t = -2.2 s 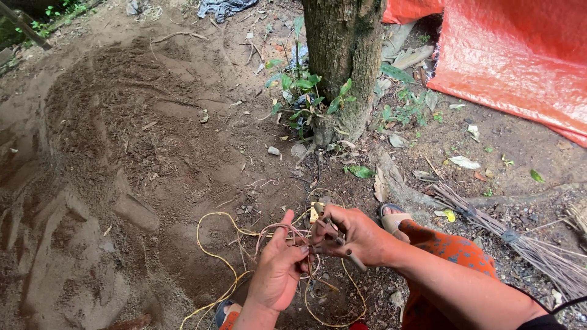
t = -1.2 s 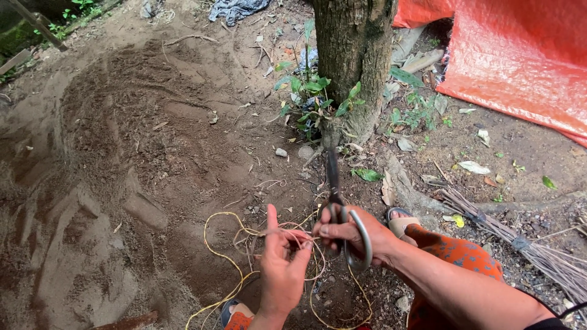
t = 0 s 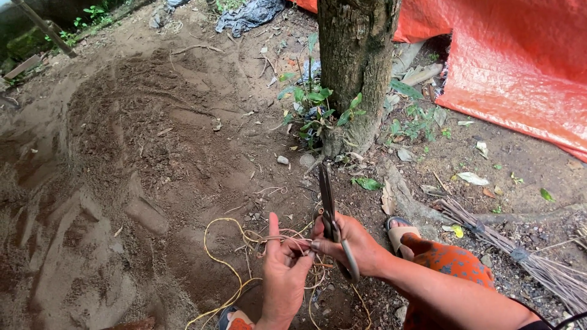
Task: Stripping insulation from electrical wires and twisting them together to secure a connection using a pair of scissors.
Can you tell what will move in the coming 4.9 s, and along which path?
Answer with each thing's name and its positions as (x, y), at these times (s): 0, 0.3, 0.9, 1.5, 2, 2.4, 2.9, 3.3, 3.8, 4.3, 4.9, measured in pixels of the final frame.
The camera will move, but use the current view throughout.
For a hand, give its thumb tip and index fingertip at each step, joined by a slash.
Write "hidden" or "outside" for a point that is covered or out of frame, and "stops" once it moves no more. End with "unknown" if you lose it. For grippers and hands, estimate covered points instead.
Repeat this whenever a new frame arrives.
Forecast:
large metal scissors: (333, 225) (341, 210) (341, 220) (340, 226) (337, 235) (343, 208) (335, 215) (330, 225) (331, 226) (330, 231) (343, 223)
left hand: (311, 257)/(272, 216) (311, 253)/(276, 214) (317, 249)/(281, 208) (315, 251)/(279, 208) (318, 254)/(280, 209) (293, 238)/(295, 212) (295, 240)/(297, 225) (294, 242)/(293, 221) (296, 242)/(294, 223) (307, 247)/(303, 227) (306, 249)/(299, 224)
right hand: (315, 250)/(318, 239) (324, 238)/(327, 226) (325, 239)/(330, 228) (322, 250)/(329, 230) (318, 246)/(325, 232) (323, 232)/(324, 220) (320, 244)/(320, 230) (316, 251)/(317, 236) (317, 250)/(319, 234) (317, 245)/(320, 235) (327, 245)/(328, 230)

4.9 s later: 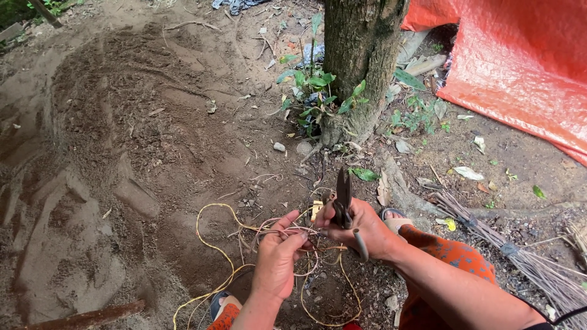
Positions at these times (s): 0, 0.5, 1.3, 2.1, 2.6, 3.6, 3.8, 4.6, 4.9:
large metal scissors: (345, 214) (331, 231) (337, 218) (333, 211) (342, 207) (336, 223) (336, 225) (340, 214) (334, 223)
left hand: (304, 238)/(297, 213) (301, 236)/(298, 214) (303, 237)/(299, 216) (314, 243)/(307, 212) (307, 238)/(308, 219) (299, 231)/(305, 218) (299, 232)/(304, 220) (300, 228)/(299, 210) (301, 228)/(303, 213)
right hand: (327, 235)/(329, 220) (315, 241)/(317, 224) (320, 236)/(323, 222) (324, 235)/(322, 226) (327, 229)/(330, 218) (322, 237)/(322, 225) (323, 242)/(323, 225) (323, 236)/(329, 220) (318, 240)/(324, 224)

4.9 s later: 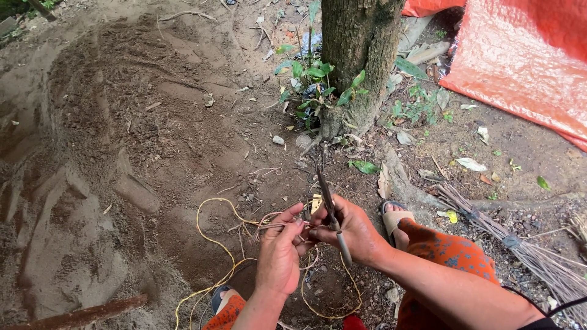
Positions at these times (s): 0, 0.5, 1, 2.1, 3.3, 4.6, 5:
large metal scissors: (333, 219) (333, 211) (339, 224) (334, 209) (326, 229) (328, 226) (326, 236)
pink and yellow wires with socket: (293, 226) (293, 227) (295, 225) (294, 226) (283, 241) (288, 237) (290, 235)
left hand: (299, 224)/(301, 208) (299, 226)/(301, 207) (300, 223)/(302, 206) (306, 232)/(305, 203) (303, 262)/(309, 230) (296, 244)/(282, 211) (296, 238)/(285, 214)
right hand: (316, 237)/(322, 220) (317, 232)/(322, 218) (321, 233)/(326, 220) (323, 236)/(324, 220) (320, 265)/(316, 243) (316, 246)/(314, 230) (317, 250)/(312, 233)

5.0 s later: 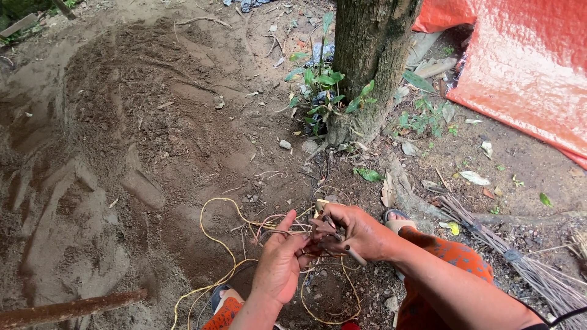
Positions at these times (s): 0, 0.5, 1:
large metal scissors: (334, 237) (334, 216) (338, 203)
left hand: (304, 237)/(293, 214) (312, 238)/(286, 205) (306, 234)/(285, 204)
right hand: (324, 250)/(320, 233) (322, 235)/(322, 223) (327, 229)/(330, 217)

